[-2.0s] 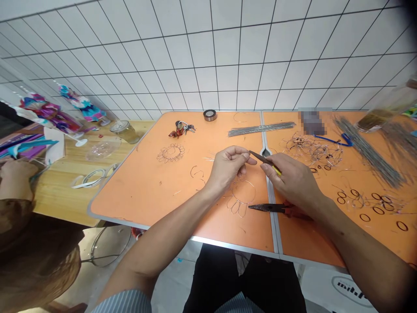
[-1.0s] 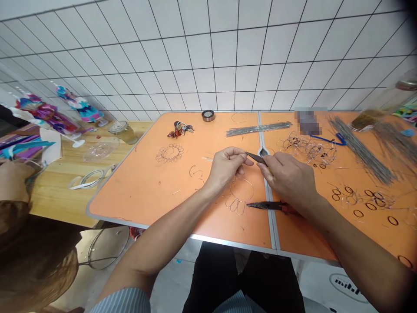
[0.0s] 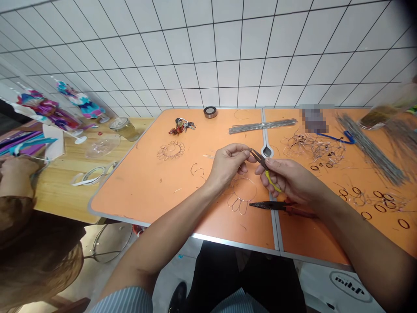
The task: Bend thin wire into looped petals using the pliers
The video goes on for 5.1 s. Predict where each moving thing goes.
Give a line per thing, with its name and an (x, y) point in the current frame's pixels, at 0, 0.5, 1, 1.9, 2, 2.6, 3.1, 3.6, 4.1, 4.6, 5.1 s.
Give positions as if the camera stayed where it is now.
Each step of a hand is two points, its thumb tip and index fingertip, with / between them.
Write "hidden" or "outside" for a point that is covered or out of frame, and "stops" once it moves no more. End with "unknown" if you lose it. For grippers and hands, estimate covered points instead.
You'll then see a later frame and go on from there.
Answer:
yellow-handled pliers: (266, 167) (266, 166) (266, 166) (261, 163) (261, 163) (261, 164) (261, 165) (262, 166) (266, 163) (265, 162) (264, 159)
left hand: (253, 150)/(251, 153) (253, 150)/(251, 152) (253, 151)/(251, 153) (251, 156)/(249, 159) (251, 157)/(248, 159) (250, 158)/(248, 161) (248, 161)/(248, 163) (248, 160)/(247, 162) (250, 156)/(248, 158) (245, 151)/(246, 152) (245, 151)/(250, 150)

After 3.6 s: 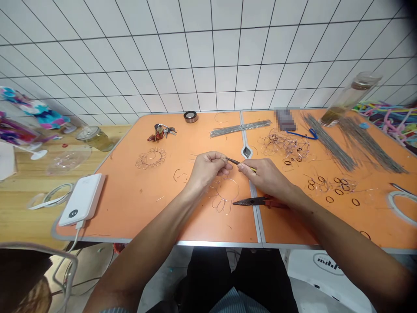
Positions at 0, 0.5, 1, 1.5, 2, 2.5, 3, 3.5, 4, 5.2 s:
yellow-handled pliers: (241, 165) (245, 162) (246, 161) (245, 158) (244, 158) (244, 158) (244, 158) (244, 159) (243, 161) (249, 160)
left hand: (228, 160)/(228, 162) (230, 157)/(228, 159) (225, 152)/(226, 153) (224, 152)/(229, 151) (226, 154)/(231, 153) (228, 153)/(230, 153) (228, 153)/(231, 154) (229, 155)/(230, 157) (228, 156)/(229, 158) (228, 151)/(225, 154)
right hand: (239, 164)/(251, 176) (241, 162)/(249, 175) (240, 161)/(244, 174) (240, 158)/(241, 170) (239, 158)/(242, 172) (240, 158)/(241, 172) (240, 158)/(241, 172) (239, 160)/(240, 171) (238, 161)/(245, 174) (245, 160)/(247, 168)

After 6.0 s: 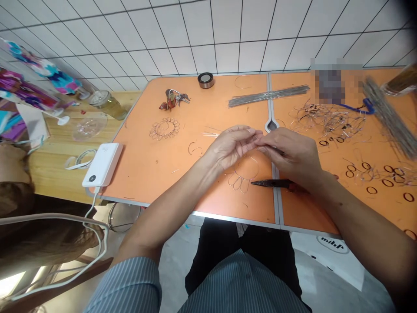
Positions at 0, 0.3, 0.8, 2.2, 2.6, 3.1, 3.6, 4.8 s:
wire ring with looped petals: (242, 171) (242, 171) (242, 171) (259, 153) (261, 147) (264, 149) (267, 151) (261, 152)
short thin wire piece: (259, 139) (280, 131) (264, 137) (270, 133) (270, 134) (273, 132) (272, 132) (269, 130)
left hand: (254, 130)/(250, 130) (247, 130)/(243, 133) (241, 148)/(242, 148) (257, 121)/(262, 128) (255, 126)/(260, 131) (267, 126)/(263, 129) (271, 130)/(264, 135) (270, 130)/(259, 132)
right hand: (259, 145)/(251, 146) (285, 119)/(279, 130) (267, 137)/(262, 144) (269, 129)/(276, 140) (270, 130)/(272, 140) (274, 129)/(276, 138) stops

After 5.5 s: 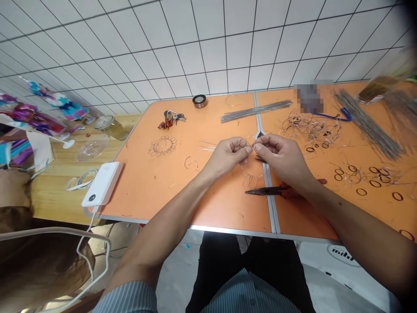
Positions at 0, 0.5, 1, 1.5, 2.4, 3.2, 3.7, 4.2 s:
short thin wire piece: (253, 147) (253, 149) (253, 149) (255, 153) (252, 150) (252, 150) (254, 145) (261, 135)
left hand: (263, 148)/(248, 154) (254, 152)/(249, 154) (262, 152)/(248, 157) (263, 157)/(250, 160) (259, 145)/(250, 150) (256, 149)/(245, 149) (251, 149)/(244, 151) (248, 150)/(242, 152)
right hand: (252, 147)/(254, 150) (255, 149)/(257, 155) (252, 150)/(255, 154) (255, 146)/(261, 155) (250, 152)/(255, 158) (247, 150)/(254, 154) (252, 141)/(257, 149) (266, 131)/(265, 138)

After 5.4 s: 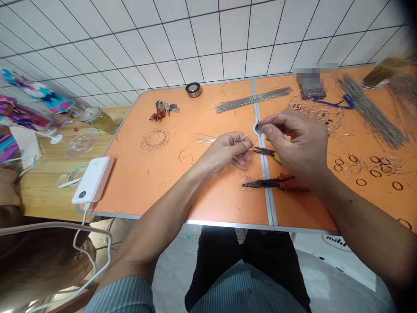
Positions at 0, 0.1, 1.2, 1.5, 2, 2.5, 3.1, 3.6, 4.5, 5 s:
wire ring with looped petals: (244, 167) (244, 167) (245, 170) (248, 171) (249, 172) (246, 160) (244, 158) (242, 154) stops
short thin wire piece: (255, 132) (256, 133) (254, 134) (254, 134) (252, 134) (249, 137) (242, 139) stops
left hand: (257, 143)/(250, 148) (259, 143)/(250, 149) (253, 149)/(252, 152) (255, 155)/(257, 151) (262, 150)/(255, 157) (254, 133)/(243, 143) (249, 129)/(241, 140) (248, 124)/(238, 136) (240, 128)/(237, 137) (240, 128)/(238, 136)
right hand: (260, 125)/(257, 130) (259, 127)/(257, 131) (260, 130)/(254, 133) (257, 130)/(252, 132) (253, 131)/(247, 133) (249, 137)/(249, 135) (241, 146)/(245, 149) (241, 146)/(242, 144) stops

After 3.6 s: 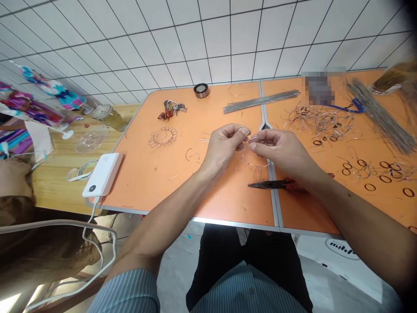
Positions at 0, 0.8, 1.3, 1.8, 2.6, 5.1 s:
yellow-handled pliers: hidden hidden hidden hidden (281, 148) (255, 134)
wire ring with looped petals: (250, 155) (253, 154) (251, 154) (239, 152) (240, 154) (237, 154)
short thin wire piece: (249, 139) (250, 139) (249, 140) (238, 133) (246, 134) (239, 130)
left hand: (258, 125)/(247, 136) (249, 129)/(246, 137) (249, 129)/(246, 136) (237, 123)/(233, 130) (241, 123)/(236, 130) (240, 125)/(240, 133)

